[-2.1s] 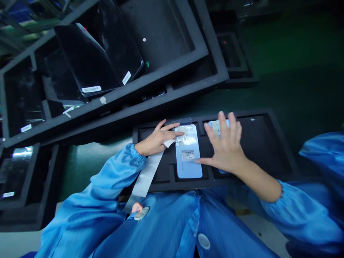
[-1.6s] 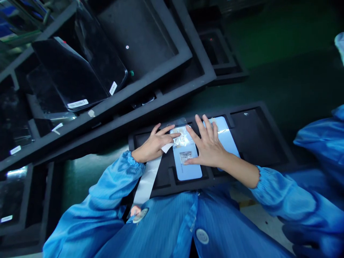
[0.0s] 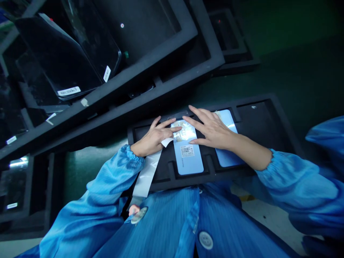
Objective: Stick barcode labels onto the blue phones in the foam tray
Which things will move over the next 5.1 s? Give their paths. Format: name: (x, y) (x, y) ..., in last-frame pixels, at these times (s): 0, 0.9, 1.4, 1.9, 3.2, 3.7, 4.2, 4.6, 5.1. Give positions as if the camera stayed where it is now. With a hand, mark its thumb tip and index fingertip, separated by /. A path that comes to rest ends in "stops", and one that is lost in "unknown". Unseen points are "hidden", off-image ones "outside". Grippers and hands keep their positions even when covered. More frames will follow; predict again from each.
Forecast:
white label backing strip: (146, 174) (147, 175) (148, 177) (147, 177) hidden hidden hidden (185, 200) (186, 200)
clear protective film: (184, 130) (184, 131) (183, 130) (184, 131) (189, 138) (190, 152) (185, 134) stops
right hand: (189, 145)/(182, 118) (187, 148)/(180, 120) (183, 152)/(178, 119) (190, 139)/(181, 120) (237, 160)/(230, 151) (197, 147)/(181, 127) (201, 202)/(187, 191) (203, 152)/(201, 151) (195, 174)/(184, 155)

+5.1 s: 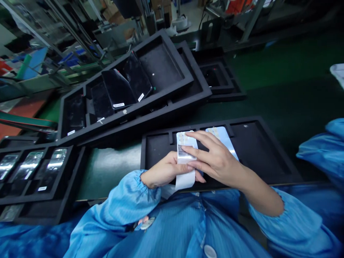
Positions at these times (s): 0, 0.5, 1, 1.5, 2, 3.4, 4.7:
white label backing strip: (184, 179) (175, 178) (174, 175) (173, 173) (175, 172) (169, 166) outside
left hand: (197, 167)/(202, 174) (198, 162)/(200, 176) (195, 161)/(198, 174) (193, 160)/(196, 174) (192, 165)/(195, 178) (188, 158)/(183, 162) (62, 79)/(103, 102)
right hand: (191, 161)/(184, 148) (192, 156)/(184, 153) (192, 150)/(185, 154) (190, 153)/(186, 151) (192, 151)/(190, 155) (200, 156)/(197, 148) unknown

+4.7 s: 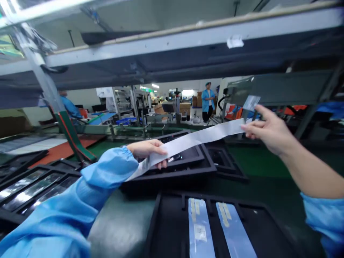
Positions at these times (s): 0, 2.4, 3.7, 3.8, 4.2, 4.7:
barcode label: (251, 103) (241, 197) (222, 203) (220, 201) (222, 202) (234, 206)
left hand: (168, 156)/(166, 163) (208, 244)/(228, 226) unknown
right hand: (241, 126)/(255, 107) (247, 203)/(245, 201) (228, 209)/(224, 205) (228, 209)/(223, 206) (229, 210)/(226, 206) (241, 209)/(237, 210)

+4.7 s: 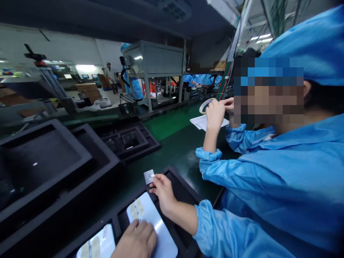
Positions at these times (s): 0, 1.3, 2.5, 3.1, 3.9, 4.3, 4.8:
barcode label: (149, 176) (146, 231) stops
clear protective film: (150, 219) (124, 203) (129, 198) (126, 200) (124, 202) stops
left hand: (148, 230)/(150, 232) (120, 190)/(120, 194) stops
right hand: (154, 176)/(153, 177) (145, 222)/(147, 226) (145, 222)/(149, 226) stops

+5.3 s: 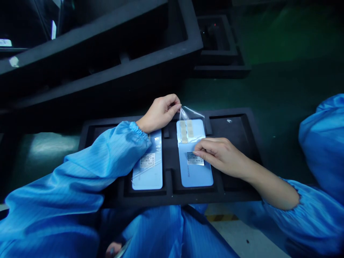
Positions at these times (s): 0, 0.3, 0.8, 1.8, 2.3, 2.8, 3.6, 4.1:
right hand: (197, 151)/(200, 157) (196, 151)/(199, 157) (196, 151)/(198, 157) (196, 152)/(197, 156) (197, 154)/(201, 156) (200, 153)/(198, 155) (199, 151)/(194, 155) (197, 152)/(193, 154)

